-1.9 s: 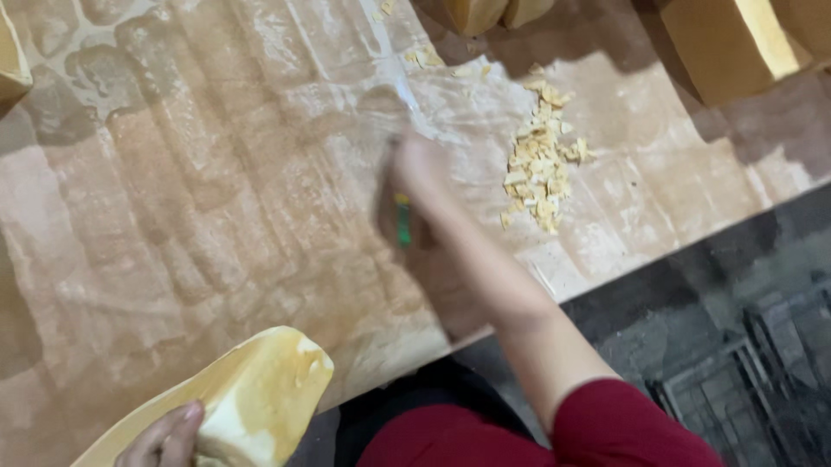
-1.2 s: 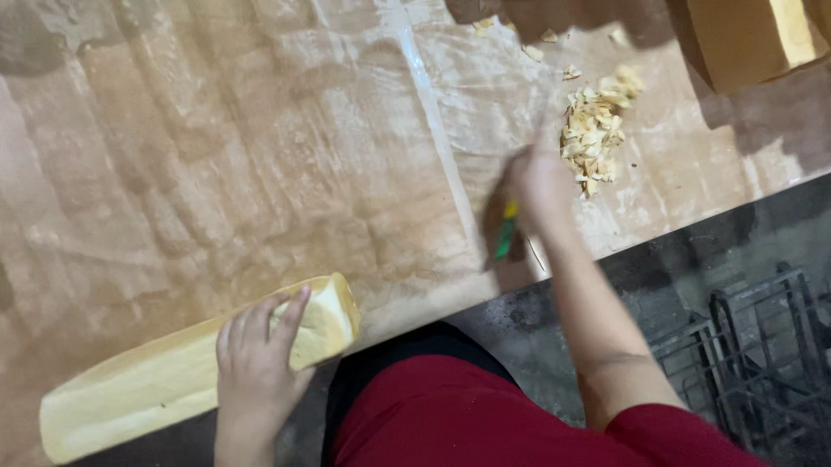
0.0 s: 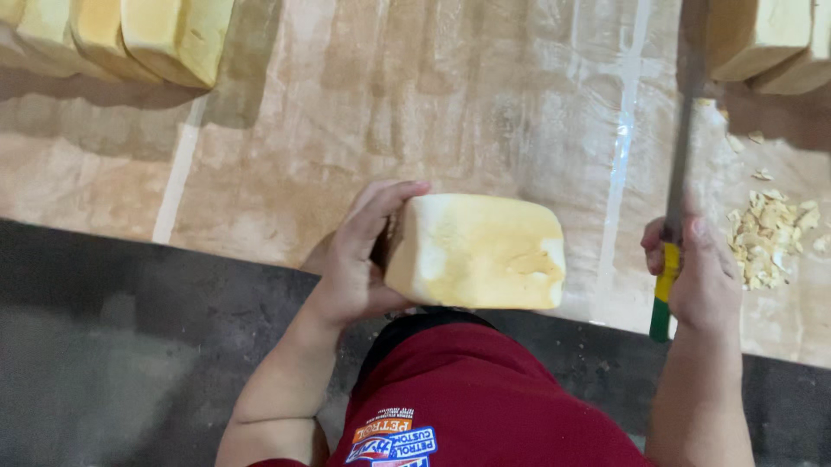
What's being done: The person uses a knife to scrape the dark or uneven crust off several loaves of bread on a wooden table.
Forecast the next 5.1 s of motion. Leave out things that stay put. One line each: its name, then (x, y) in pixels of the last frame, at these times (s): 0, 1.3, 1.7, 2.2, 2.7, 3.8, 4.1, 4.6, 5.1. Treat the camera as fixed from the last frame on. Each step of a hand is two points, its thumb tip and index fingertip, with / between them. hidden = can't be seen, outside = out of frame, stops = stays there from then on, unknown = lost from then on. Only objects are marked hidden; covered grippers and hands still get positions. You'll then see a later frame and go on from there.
long pale bread loaf: (475, 252) (399, 187) (406, 194) (405, 201) (403, 206) (416, 205) (435, 231) (406, 228) (393, 231)
long knife with green and yellow handle: (678, 195) (545, 319) (545, 324) (553, 315) (497, 306) (522, 268) (581, 239) (565, 223) (547, 221)
left hand: (444, 298)/(422, 187) (448, 322)/(451, 284) (454, 316)/(445, 259) (409, 330)/(395, 244) (412, 333)/(393, 242) (372, 213)/(367, 119) (357, 217)/(329, 184) (300, 231)/(292, 203) (321, 268)/(284, 208)
right hand: (691, 226)/(677, 191) (550, 335)/(538, 308) (540, 334)/(530, 311) (556, 331)/(550, 309) (514, 322)/(501, 303) (485, 301)/(493, 265) (544, 258)/(541, 257) (531, 245)/(524, 238) (519, 246)/(512, 237)

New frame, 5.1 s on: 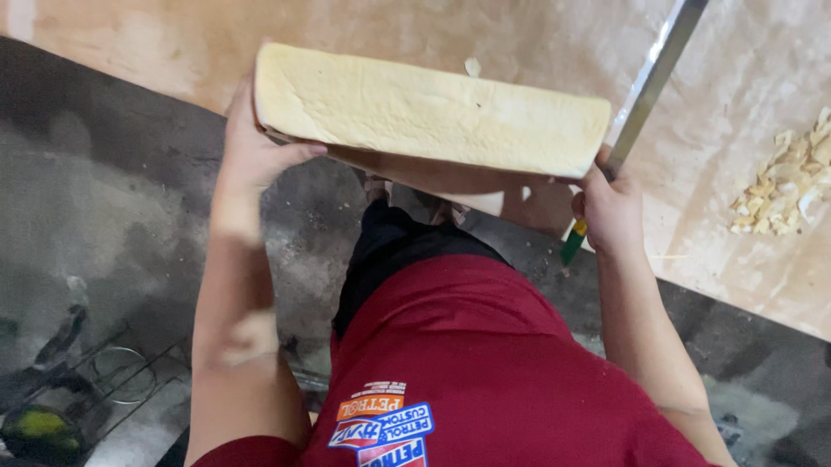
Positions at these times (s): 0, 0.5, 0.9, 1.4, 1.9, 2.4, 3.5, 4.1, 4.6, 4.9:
long pale bread loaf: (431, 114) (490, 159) (494, 159) (488, 164) (508, 167) (513, 165) (508, 154) (507, 171) stops
long knife with green and yellow handle: (630, 132) (708, 207) (658, 255) (661, 266) (546, 214) (543, 217) (711, 185) (553, 207) (534, 197) (544, 229)
left hand: (330, 151)/(276, 52) (394, 216)/(334, 92) (533, 242)/(539, 150) (529, 221)/(518, 164) (363, 212)/(333, 159) (413, 174)/(394, 141) (395, 209)/(346, 127) (414, 166)/(414, 120) (434, 156)/(426, 109) (348, 187)/(333, 192)
right hand: (583, 159)/(574, 144) (697, 231)/(690, 208) (656, 268)/(654, 226) (649, 280)/(638, 241) (544, 228)/(528, 192) (538, 236)/(521, 198) (693, 192)/(707, 162) (549, 216)/(546, 182) (522, 201)/(511, 168) (533, 240)/(516, 205)

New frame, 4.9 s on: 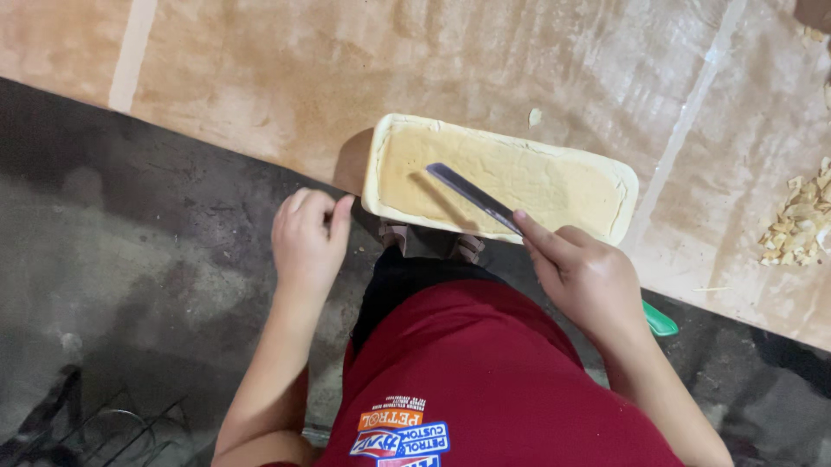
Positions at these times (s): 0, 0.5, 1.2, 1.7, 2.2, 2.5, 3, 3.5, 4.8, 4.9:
long pale bread loaf: (500, 180) (504, 175) (491, 171) (491, 171) (491, 171) (491, 171) (481, 163) (465, 153) (464, 195) (455, 197)
long knife with green and yellow handle: (539, 239) (525, 227) (516, 245) (513, 247) (628, 213) (631, 211) (642, 181) (666, 183) (668, 210) (666, 196)
left hand: (350, 198)/(335, 203) (421, 198)/(406, 153) (403, 238)/(385, 189) (403, 223)/(389, 196) (438, 254)/(433, 206) (497, 263)/(512, 211) (365, 203)/(315, 121) (363, 139)/(335, 123) (517, 249)/(511, 164) (558, 298)/(583, 246)
right hand: (528, 249)/(512, 215) (511, 235)/(495, 202) (497, 257)/(476, 224) (495, 265)/(471, 227) (622, 237)/(630, 212) (631, 226)/(630, 223) (626, 192)/(623, 189) (664, 189)/(662, 180) (671, 220)/(664, 196) (666, 211)/(659, 189)

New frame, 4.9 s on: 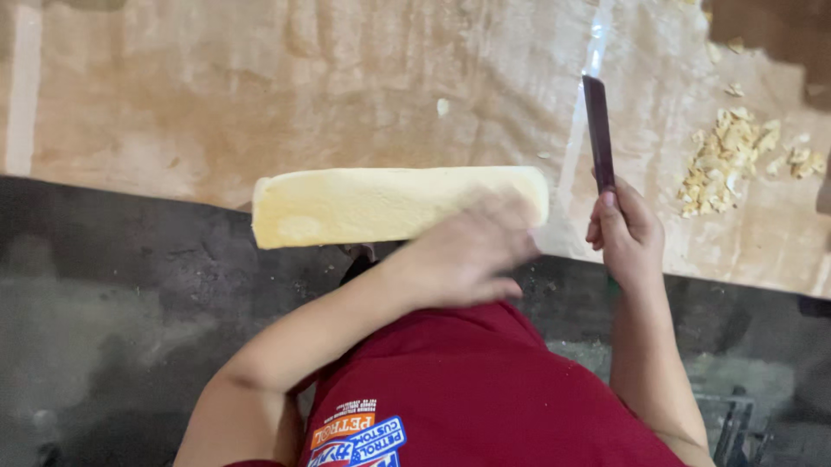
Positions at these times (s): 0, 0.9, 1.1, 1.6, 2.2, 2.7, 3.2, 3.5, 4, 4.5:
long pale bread loaf: (400, 205) (416, 204) (417, 205) (443, 176) (438, 153) (422, 170) (423, 176) (428, 177) (425, 174) (423, 172)
long knife with green and yellow handle: (605, 184) (566, 256) (570, 264) (606, 193) (606, 158) (599, 207) (527, 212) (525, 213) (533, 237) (531, 243)
left hand: (509, 294)/(527, 241) (470, 236)/(453, 170) (420, 219)/(405, 213) (358, 220)/(293, 130) (349, 187)/(296, 110) (452, 255)/(450, 200) (425, 199)/(398, 139) (433, 195)/(410, 137) (405, 247)/(388, 220) (421, 221)/(404, 192)
right hand: (606, 199)/(599, 178) (555, 261)/(543, 222) (571, 276)/(571, 233) (570, 186)/(575, 168) (581, 152)/(575, 141) (601, 209)/(606, 181) (511, 209)/(502, 182) (504, 209)/(492, 182) (513, 240)/(501, 212) (509, 249)/(495, 223)

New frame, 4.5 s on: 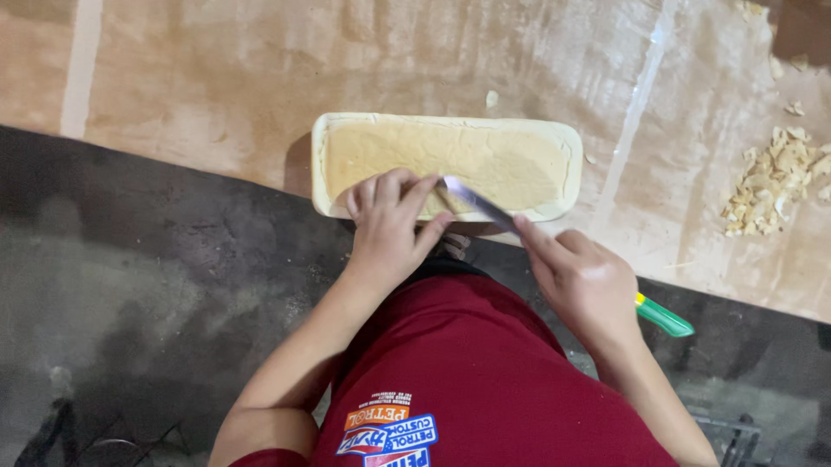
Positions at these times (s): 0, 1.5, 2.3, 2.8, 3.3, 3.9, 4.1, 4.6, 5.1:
long pale bread loaf: (447, 169) (458, 159) (458, 159) (458, 159) (458, 159) (463, 161) (480, 164) (453, 144) (394, 55)
long knife with green and yellow handle: (552, 246) (640, 276) (629, 293) (554, 246) (530, 239) (494, 202) (505, 179) (570, 147) (661, 188)
left hand: (440, 218)/(425, 189) (376, 214)/(362, 189) (522, 230)/(511, 213) (441, 277)/(444, 237) (421, 230)/(409, 180) (359, 161)/(332, 125) (367, 124)/(355, 115) (337, 166)/(335, 143) (381, 158)/(384, 35)
right hand: (529, 252)/(516, 225) (622, 269)/(624, 243) (621, 295)/(621, 265) (539, 249)/(526, 222) (511, 242)/(493, 213) (480, 207)/(464, 179) (499, 182)/(494, 149) (562, 147)/(551, 151) (652, 193)/(652, 156)

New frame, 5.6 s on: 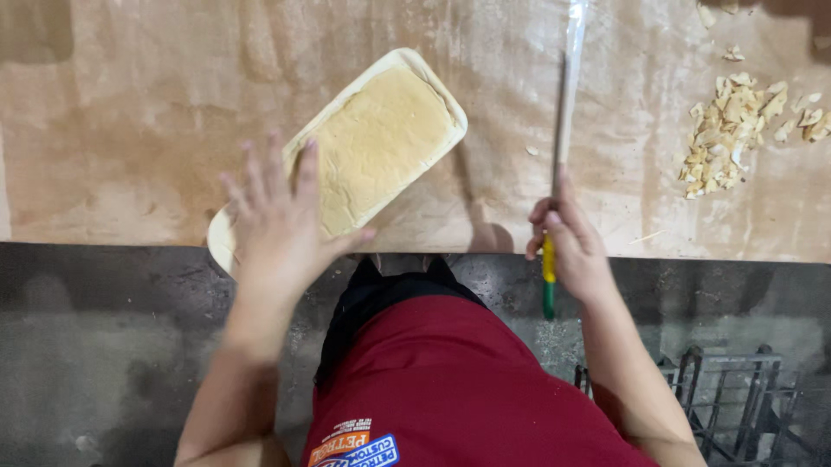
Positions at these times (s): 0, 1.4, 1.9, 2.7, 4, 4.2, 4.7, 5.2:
long knife with green and yellow handle: (557, 188) (476, 148) (499, 155) (693, 146) (642, 194) (589, 193) (499, 174) (503, 202)
left hand: (374, 233)/(311, 132) (427, 173)/(378, 93) (427, 173)/(379, 95) (482, 217)/(475, 160) (529, 283)/(533, 258) (501, 252)/(508, 193) (420, 159)/(375, 93) (383, 147)/(368, 150)
right hand: (547, 221)/(552, 166) (479, 178)/(465, 138) (511, 175)/(497, 144) (676, 174)/(679, 132) (637, 201)/(646, 166) (596, 206)/(594, 174) (501, 180)/(482, 146) (513, 209)/(492, 175)

